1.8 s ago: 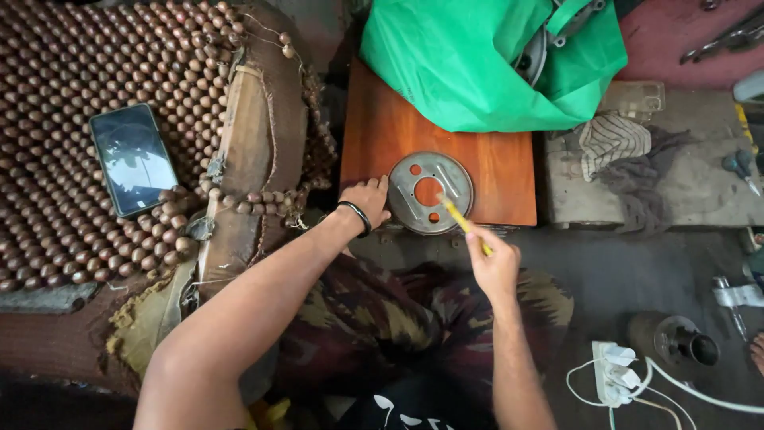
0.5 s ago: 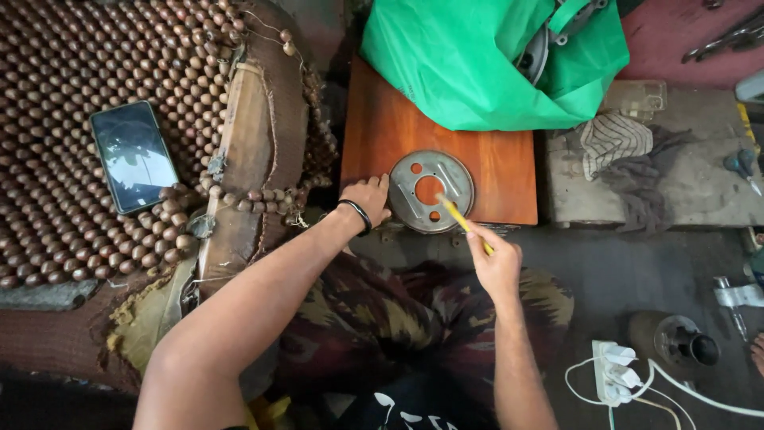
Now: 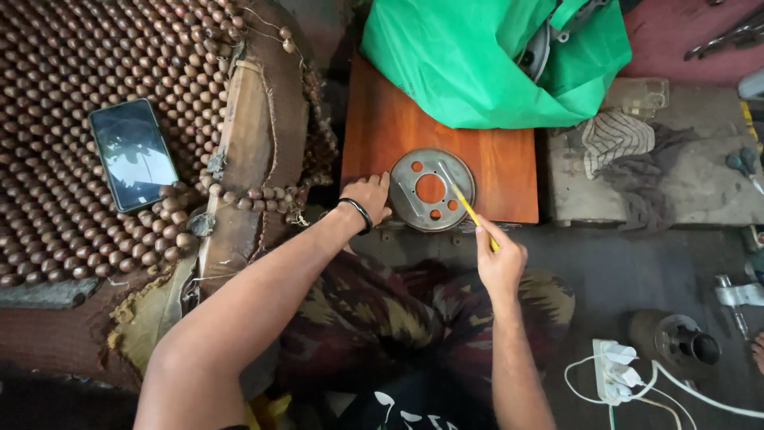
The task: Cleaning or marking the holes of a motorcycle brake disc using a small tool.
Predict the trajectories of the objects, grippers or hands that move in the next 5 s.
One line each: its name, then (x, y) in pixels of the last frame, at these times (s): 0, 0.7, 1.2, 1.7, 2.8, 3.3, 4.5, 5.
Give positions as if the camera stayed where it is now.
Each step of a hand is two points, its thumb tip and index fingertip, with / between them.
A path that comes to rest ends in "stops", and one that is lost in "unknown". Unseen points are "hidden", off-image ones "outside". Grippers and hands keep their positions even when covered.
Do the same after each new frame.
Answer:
yellow toothbrush: (476, 220) (474, 220) (465, 223) (474, 218) (469, 208) (465, 182) (488, 202) (480, 209)
right hand: (481, 231)/(477, 219) (479, 233)/(476, 222) (471, 234)/(466, 224) (478, 233)/(476, 216) (469, 224)/(472, 227) (469, 195)/(476, 196) (497, 213)/(493, 205) (487, 220)/(484, 214)

